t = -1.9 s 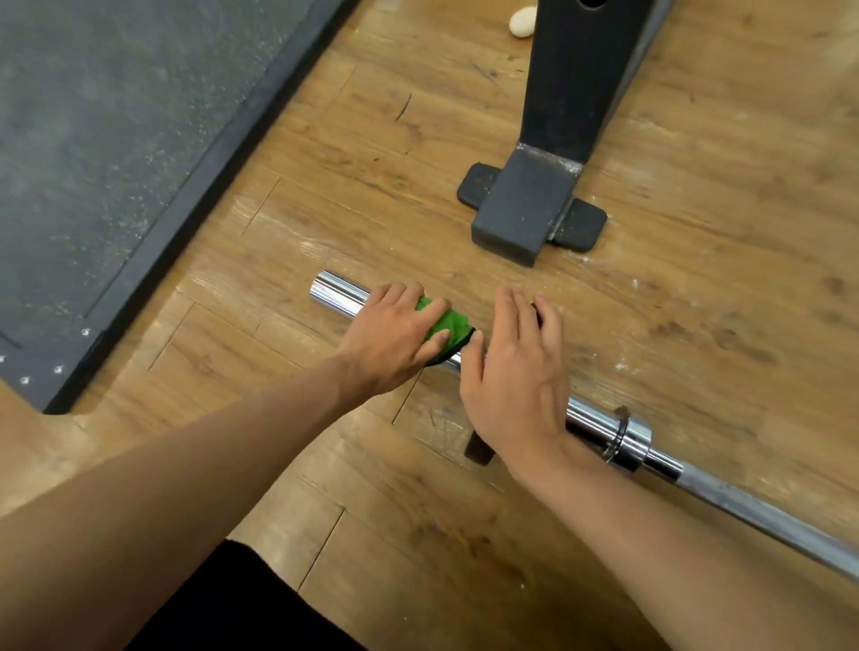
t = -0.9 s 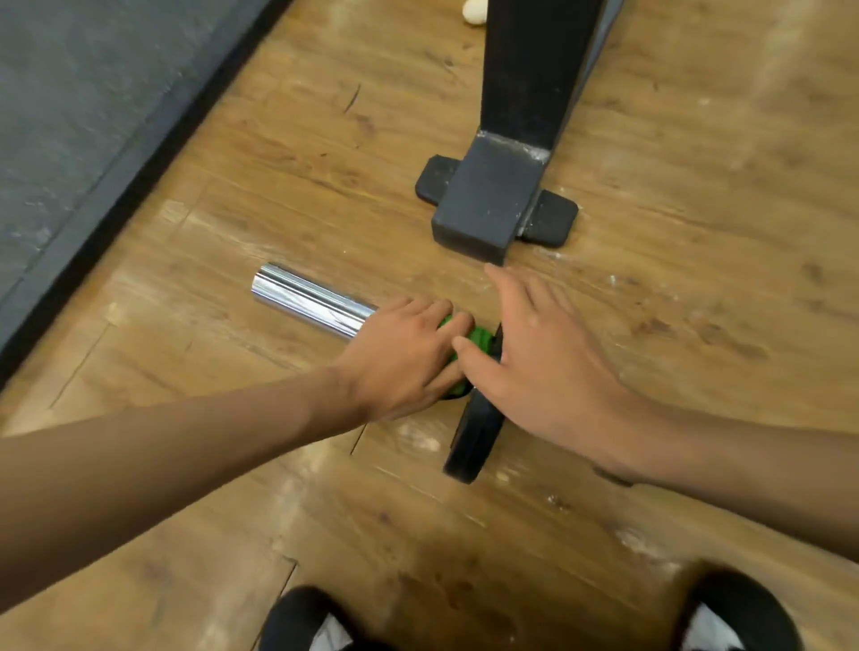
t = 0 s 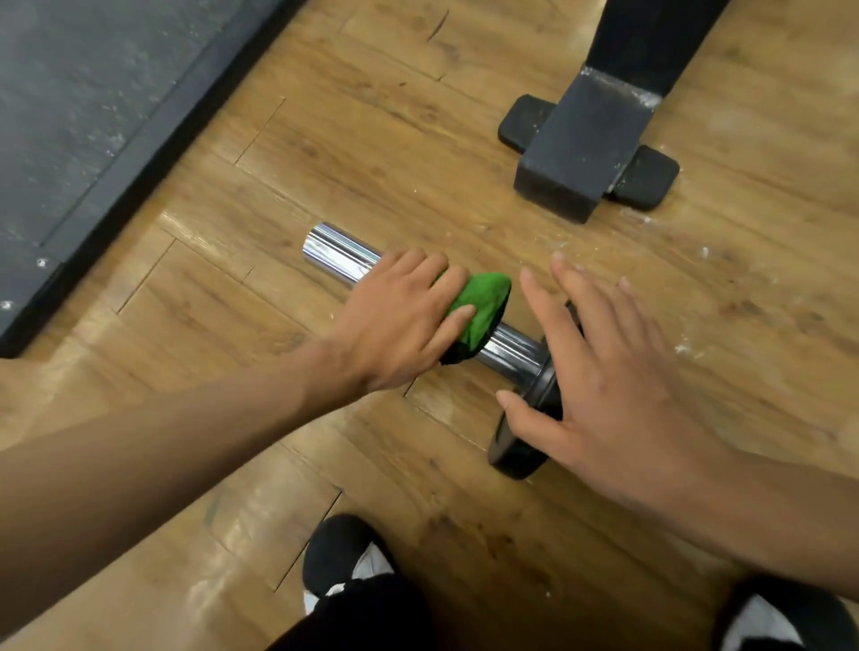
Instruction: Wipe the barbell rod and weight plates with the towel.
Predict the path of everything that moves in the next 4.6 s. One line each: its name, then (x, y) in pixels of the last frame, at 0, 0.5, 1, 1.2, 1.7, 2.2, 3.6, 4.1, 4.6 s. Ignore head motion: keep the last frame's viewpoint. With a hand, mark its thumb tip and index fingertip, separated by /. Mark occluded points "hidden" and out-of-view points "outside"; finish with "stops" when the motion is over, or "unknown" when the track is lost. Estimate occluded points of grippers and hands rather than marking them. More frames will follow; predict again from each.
green towel with black trim: (470, 309) (469, 290) (512, 274) (558, 264) (553, 263) (522, 274) (550, 266) (560, 270) (508, 327)
chrome barbell with small black plates: (537, 383) (557, 357) (562, 350) (584, 327) (592, 311) (575, 334) (580, 324) (588, 325) (547, 382)
left hand: (473, 302)/(450, 280) (467, 290)/(453, 265) (526, 322)/(523, 273) (576, 262)/(537, 257) (574, 272)/(545, 249) (534, 303)/(524, 253) (561, 297)/(560, 250) (583, 278)/(554, 269) (526, 330)/(498, 316)
right hand: (502, 386)/(527, 276) (523, 359)/(543, 252) (564, 279)/(591, 210) (587, 262)/(599, 186) (601, 234)/(596, 151) (584, 252)/(579, 193) (572, 265)/(613, 176) (575, 280)/(616, 196) (502, 373)/(519, 272)

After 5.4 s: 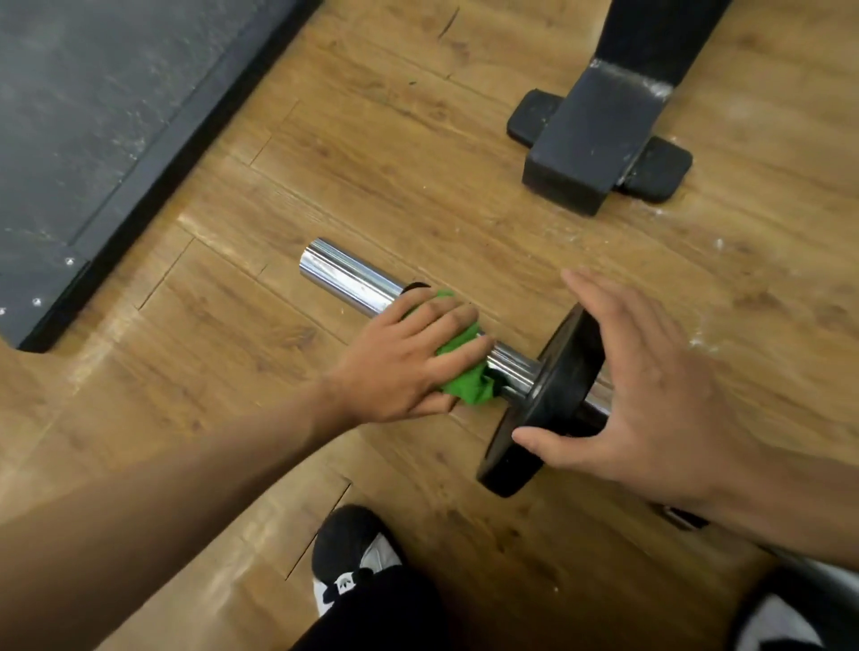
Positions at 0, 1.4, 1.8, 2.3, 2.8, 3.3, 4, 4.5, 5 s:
green towel with black trim: (462, 356) (573, 254) (478, 254) (531, 331) (513, 351) (464, 328) (515, 318) (465, 228) (530, 214)
chrome barbell with small black plates: (557, 389) (604, 301) (567, 313) (562, 366) (548, 401) (551, 401) (552, 391) (596, 333) (627, 278)
left hand: (469, 381)/(479, 329) (587, 273)/(581, 230) (486, 257)/(457, 255) (548, 337)/(519, 330) (528, 355)/(491, 345) (478, 323)/(441, 324) (543, 347)/(523, 306) (495, 237)/(461, 189) (559, 239)/(530, 179)
right hand: (515, 432)/(560, 273) (618, 227)/(621, 174) (553, 305)/(534, 247) (521, 361)/(535, 279) (524, 364)/(535, 284) (505, 413)/(517, 297) (540, 324)/(534, 274) (562, 235)/(576, 204) (634, 185)/(619, 147)

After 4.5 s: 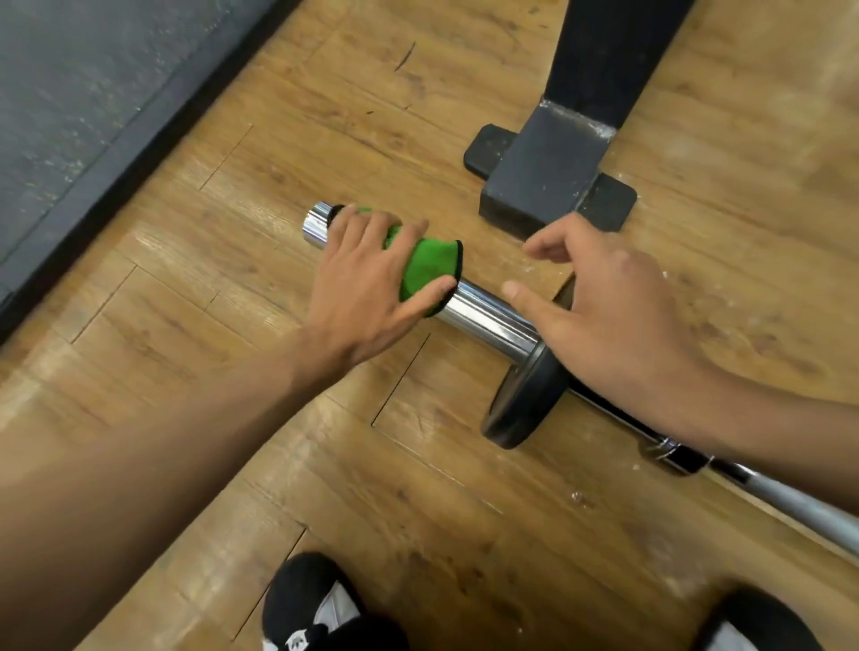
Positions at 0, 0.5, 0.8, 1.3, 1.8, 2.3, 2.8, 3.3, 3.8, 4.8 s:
green towel with black trim: (419, 262) (483, 248) (506, 294) (476, 348) (416, 369) (407, 377) (328, 335) (388, 287) (428, 262) (441, 374)
chrome barbell with small black plates: (548, 369) (576, 313) (544, 350) (507, 406) (492, 446) (498, 453) (501, 433) (528, 373) (560, 341) (496, 454)
left hand: (448, 272)/(414, 222) (511, 274)/(482, 213) (525, 306)/(491, 270) (495, 351)/(445, 342) (434, 374)/(404, 351) (420, 383)/(391, 359) (351, 352)/(336, 295) (414, 303)/(392, 249) (448, 280)/(421, 228) (455, 367)/(429, 365)
right hand: (510, 276)/(523, 245) (578, 225)/(563, 188) (538, 286)/(537, 231) (467, 397)/(470, 332) (438, 473)/(455, 352) (448, 475)/(469, 359) (455, 429)/(457, 331) (525, 345)/(497, 299) (562, 280)/(535, 272) (442, 491)/(445, 372)

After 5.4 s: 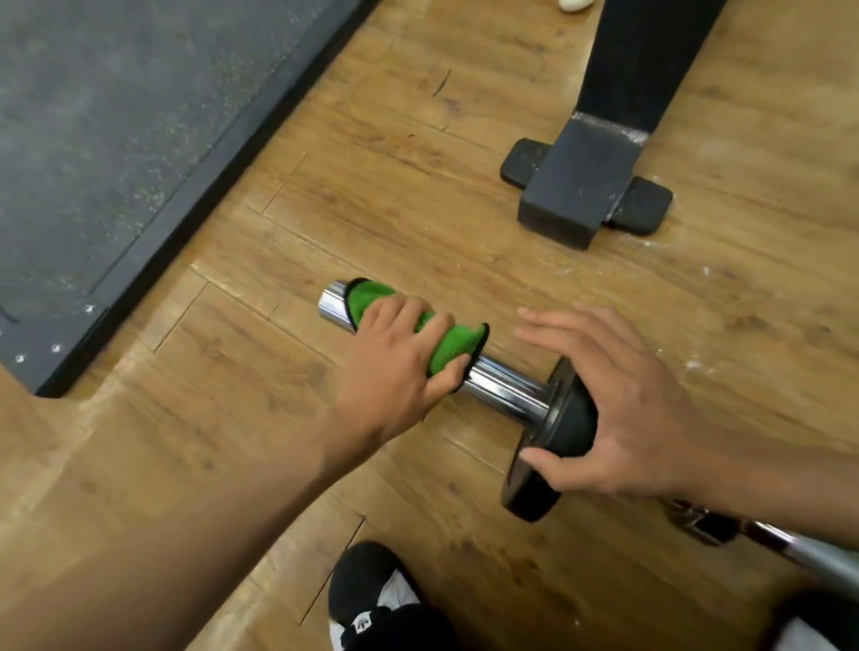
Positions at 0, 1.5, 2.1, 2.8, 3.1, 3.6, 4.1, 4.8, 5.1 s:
green towel with black trim: (429, 332) (503, 286) (456, 250) (556, 268) (485, 256) (518, 274) (549, 300) (491, 275) (506, 273)
chrome barbell with small black plates: (561, 419) (581, 352) (584, 338) (586, 332) (590, 328) (590, 328) (588, 336) stops
left hand: (464, 354)/(440, 328) (529, 318)/(516, 273) (502, 268)/(479, 245) (560, 281)/(569, 245) (513, 265)/(497, 259) (528, 277)/(519, 271) (558, 313)/(539, 294) (504, 279)/(489, 270) (518, 285)/(506, 277)
right hand: (516, 445)/(517, 332) (581, 305)/(562, 275) (592, 294)/(566, 272) (591, 293)/(570, 244) (587, 297)/(573, 241) (588, 299)/(573, 251) (584, 303)/(569, 264) (577, 318)/(561, 279) (580, 315)/(562, 266)

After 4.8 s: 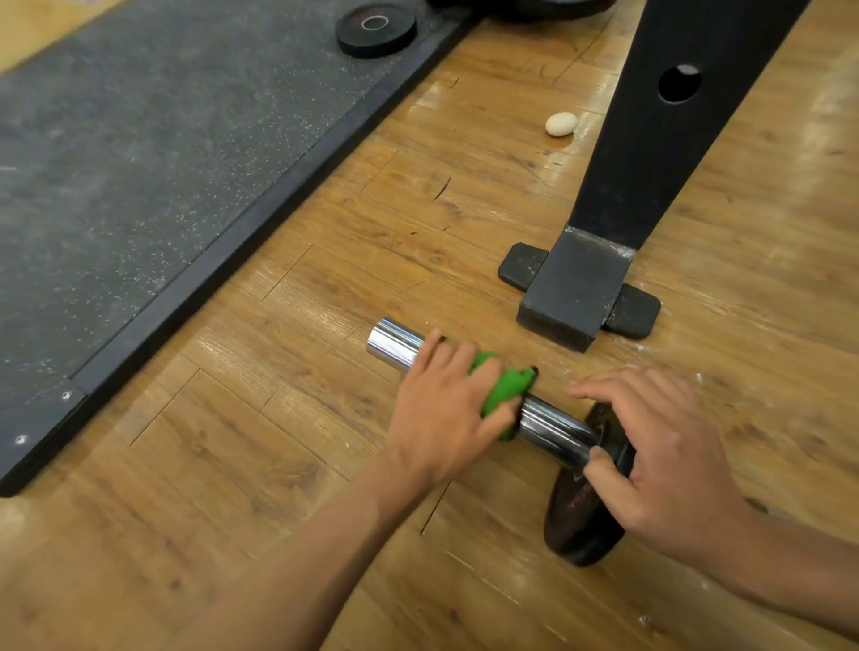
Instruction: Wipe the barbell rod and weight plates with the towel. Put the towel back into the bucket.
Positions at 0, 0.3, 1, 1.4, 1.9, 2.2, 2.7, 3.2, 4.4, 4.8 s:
green towel with black trim: (497, 385) (512, 385) (527, 399) (503, 412) (419, 426) (464, 509) (508, 421) (500, 349) hidden hidden
chrome barbell with small black plates: (596, 463) (596, 461) (594, 464) (591, 488) (568, 590) (545, 623) (596, 494) (633, 431) hidden hidden
left hand: (511, 392)/(493, 378) (525, 400)/(511, 387) (541, 422)/(527, 391) (513, 426)/(490, 404) (426, 425)/(395, 430) (489, 525)/(463, 485) (529, 456)/(526, 402) (529, 385)/(520, 338) unknown
right hand: (591, 448)/(571, 402) (594, 445)/(571, 388) (589, 444)/(574, 390) (575, 437)/(559, 382) (523, 600)/(508, 513) outside/(492, 500) (604, 439)/(570, 392) (647, 364)/(609, 320) unknown

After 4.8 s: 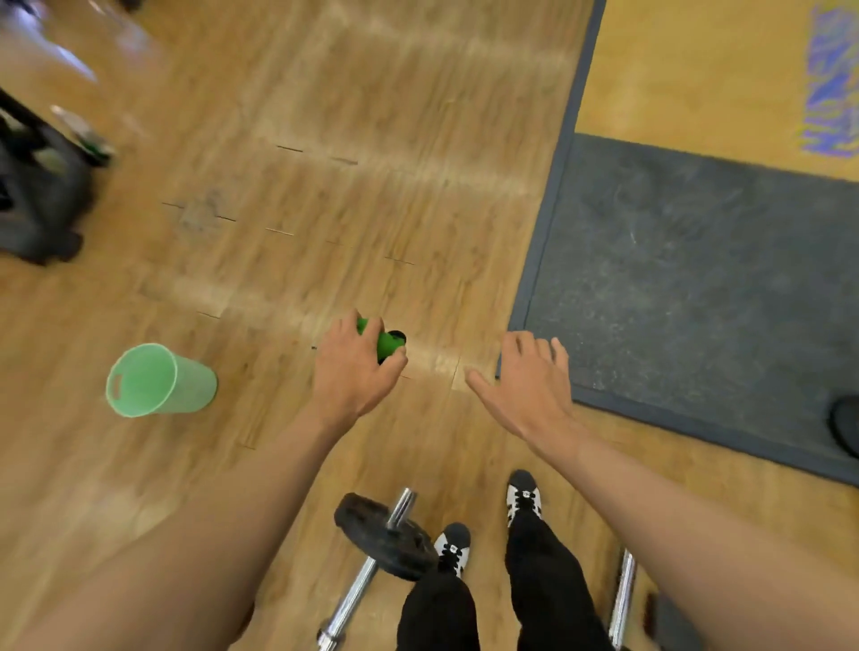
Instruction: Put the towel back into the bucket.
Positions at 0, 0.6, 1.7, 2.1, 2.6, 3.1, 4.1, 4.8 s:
green towel with black trim: (384, 341) (215, 327) outside outside outside (71, 347) (148, 398) (121, 391)
left hand: (398, 344)/(373, 344) (225, 326)/(208, 337) outside outside outside (71, 336)/(80, 328) (135, 374)/(159, 407) (119, 392)/(117, 394)
right hand: (467, 362)/(501, 336) (278, 294)/(295, 258) outside outside outside (61, 376)/(62, 372) (117, 425)/(131, 429) (96, 408)/(107, 412)

